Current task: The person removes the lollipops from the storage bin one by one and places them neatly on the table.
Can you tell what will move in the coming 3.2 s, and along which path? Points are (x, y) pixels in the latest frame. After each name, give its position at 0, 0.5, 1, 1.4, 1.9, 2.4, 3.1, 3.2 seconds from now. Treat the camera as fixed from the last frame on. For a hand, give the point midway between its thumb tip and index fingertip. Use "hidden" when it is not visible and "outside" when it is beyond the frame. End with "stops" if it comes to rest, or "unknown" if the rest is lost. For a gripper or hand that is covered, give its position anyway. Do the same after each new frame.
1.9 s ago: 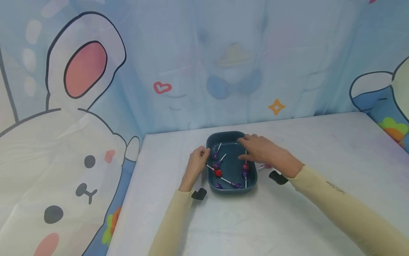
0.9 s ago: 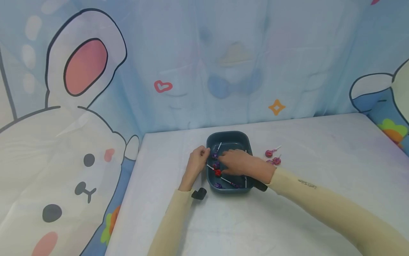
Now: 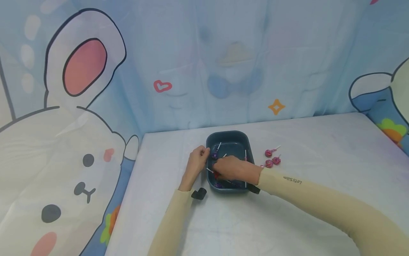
red lollipop: (217, 176) (217, 175) (221, 171) (224, 163) (232, 153) (245, 142) (270, 140) (274, 141)
right hand: (229, 175) (229, 174) (232, 172) (235, 165) (243, 157) (257, 147) (280, 143) (284, 144)

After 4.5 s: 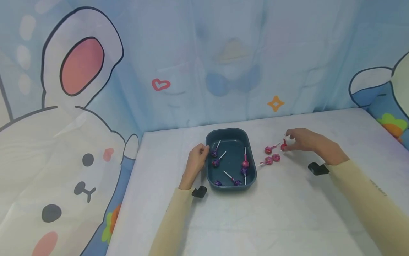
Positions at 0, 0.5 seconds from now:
right hand: (292, 143) (282, 132)

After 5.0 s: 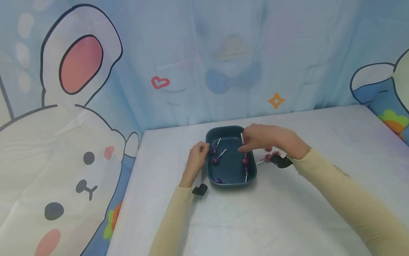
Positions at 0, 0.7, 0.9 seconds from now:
purple lollipop: (244, 145) (278, 145) (287, 146)
right hand: (253, 150) (284, 146) (292, 145)

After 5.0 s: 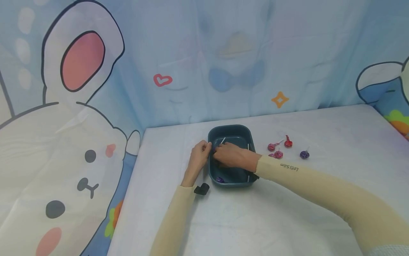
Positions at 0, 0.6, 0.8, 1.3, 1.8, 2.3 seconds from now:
purple lollipop: (218, 161) (219, 161) (221, 159) (225, 153) (232, 144) (248, 138)
right hand: (229, 162) (230, 161) (231, 160) (234, 154) (243, 146) (256, 141)

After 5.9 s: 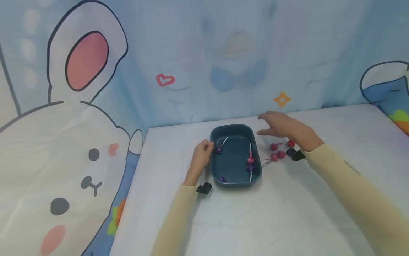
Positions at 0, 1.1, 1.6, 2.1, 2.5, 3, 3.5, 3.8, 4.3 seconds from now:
purple lollipop: (219, 150) (219, 150) (219, 151) (220, 151) (223, 147) (229, 139) (238, 132) (251, 125) (268, 127)
right hand: (269, 127) (232, 149) (230, 151) (230, 152) (233, 146) (239, 140) (250, 136) (260, 130) (277, 130)

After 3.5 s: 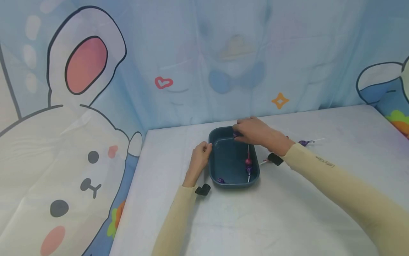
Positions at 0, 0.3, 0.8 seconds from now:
purple lollipop: (236, 134) (248, 126) (265, 128)
right hand: (248, 137) (258, 131) (275, 131)

